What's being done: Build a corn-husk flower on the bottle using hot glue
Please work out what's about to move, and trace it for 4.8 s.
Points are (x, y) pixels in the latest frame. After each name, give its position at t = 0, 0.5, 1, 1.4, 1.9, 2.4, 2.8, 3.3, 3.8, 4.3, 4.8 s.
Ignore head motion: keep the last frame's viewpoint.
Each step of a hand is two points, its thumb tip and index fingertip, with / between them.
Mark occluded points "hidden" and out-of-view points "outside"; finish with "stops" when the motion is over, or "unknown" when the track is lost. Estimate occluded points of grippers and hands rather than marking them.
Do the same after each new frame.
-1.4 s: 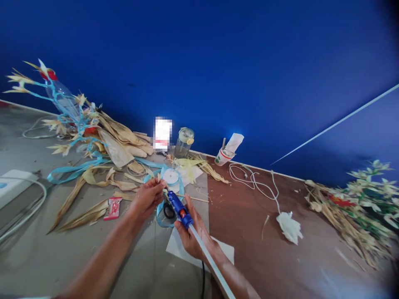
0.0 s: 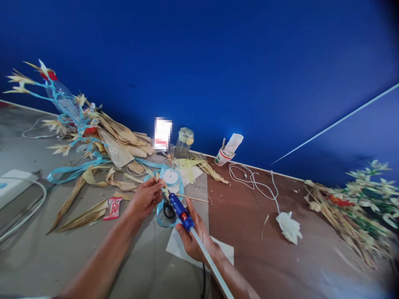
blue hot glue gun: (181, 211) (179, 209) (181, 211) (191, 210) (191, 212) (191, 217) stops
small corn-husk flower on wire stem: (163, 187) (163, 186) (163, 187) (163, 187) (165, 186) (171, 188) (171, 191) (176, 190) stops
left hand: (168, 182)/(161, 184) (171, 183)/(164, 186) (168, 182)/(161, 185) (168, 182)/(161, 185) (172, 185)/(165, 188) (176, 186)/(168, 189) (176, 192)/(168, 195) (176, 190)/(176, 192) (175, 190)/(173, 190) (176, 193)/(172, 194) (179, 194)/(173, 196)
right hand: (179, 226)/(190, 197) (177, 223)/(188, 194) (180, 225)/(190, 197) (196, 222)/(196, 198) (200, 220)/(195, 201) (177, 187)/(172, 187) (175, 191)/(171, 192) (182, 187)/(181, 190) (186, 182)/(187, 184) (184, 183)/(184, 185) (183, 184)/(184, 185)

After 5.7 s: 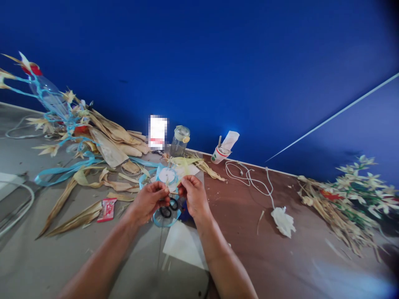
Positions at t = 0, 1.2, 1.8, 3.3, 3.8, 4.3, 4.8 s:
left hand: (173, 189)/(166, 191) (175, 196)/(169, 198) (175, 197)/(169, 199) (173, 190)/(167, 193) (177, 194)/(175, 190) (169, 186)/(172, 184) (172, 189)/(173, 189)
right hand: (182, 180)/(182, 183) (177, 184)/(177, 186) (176, 184)/(178, 186) (170, 188)/(171, 189) (172, 186)/(176, 189) (175, 188)/(174, 191) (174, 189)/(172, 192)

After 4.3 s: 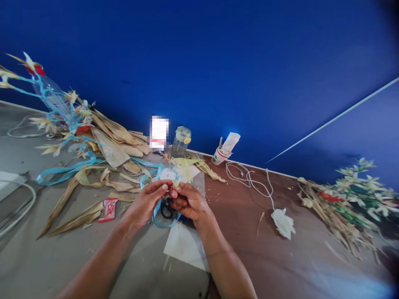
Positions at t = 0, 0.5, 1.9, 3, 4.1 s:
small corn-husk flower on wire stem: (173, 188) (173, 188) (166, 187) (178, 191) (178, 195)
left hand: (171, 187)/(173, 184) (173, 190)/(174, 190) (172, 188)/(167, 192) (177, 196)/(172, 200) (174, 201)/(170, 203)
right hand: (176, 188)/(176, 192) (175, 190)/(173, 193) (165, 192)/(169, 196) (180, 187)/(180, 188) (188, 178)/(183, 188)

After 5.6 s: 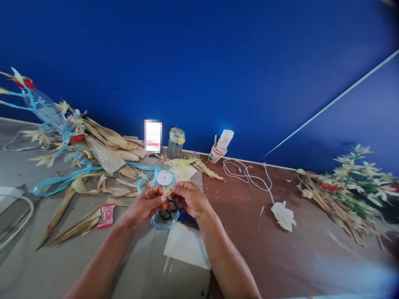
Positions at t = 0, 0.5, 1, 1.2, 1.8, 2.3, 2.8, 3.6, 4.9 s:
small corn-husk flower on wire stem: (166, 192) (166, 194) (166, 191) (166, 190) (160, 188) (144, 180) (143, 179) (146, 180) (161, 189)
left hand: (168, 197)/(164, 200) (169, 198)/(165, 201) (167, 196)/(166, 200) (164, 195)/(165, 197) (160, 189)/(157, 192) (149, 182)/(145, 185) (146, 181)/(143, 185) (152, 183)/(149, 186) (167, 189)/(163, 192)
right hand: (171, 188)/(173, 193) (168, 190)/(169, 196) (170, 189)/(169, 195) (174, 185)/(173, 189) (172, 186)/(171, 190) (173, 190)/(169, 191) (170, 188)/(166, 189) (176, 184)/(173, 186) (164, 188)/(167, 192)

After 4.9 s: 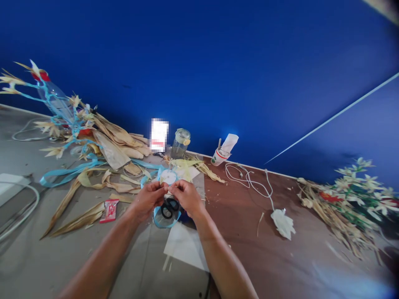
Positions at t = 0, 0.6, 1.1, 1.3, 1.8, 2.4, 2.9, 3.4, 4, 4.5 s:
small corn-husk flower on wire stem: (166, 188) (167, 188) (167, 187) (168, 188) (169, 188) (159, 181) (151, 178) (145, 176) stops
black-handled scissors: (169, 208) (169, 208) (169, 208) (169, 208) (169, 208) (169, 208) (165, 208) (165, 206) (177, 201) (171, 198)
left hand: (172, 187)/(167, 190) (170, 186)/(166, 190) (171, 187)/(166, 190) (172, 187)/(167, 189) (175, 191)/(169, 190) (168, 185)/(162, 187) (161, 182)/(155, 185) (158, 181)/(151, 185) (154, 180)/(149, 183) (158, 181)/(153, 184)
right hand: (169, 186)/(171, 191) (170, 190)/(171, 190) (169, 191)/(171, 193) (171, 190)/(172, 193) (174, 187)/(174, 191) (194, 197)/(193, 198) (166, 209)/(167, 202) (169, 208)/(169, 201) (177, 210)/(174, 201) (166, 206)/(171, 194)

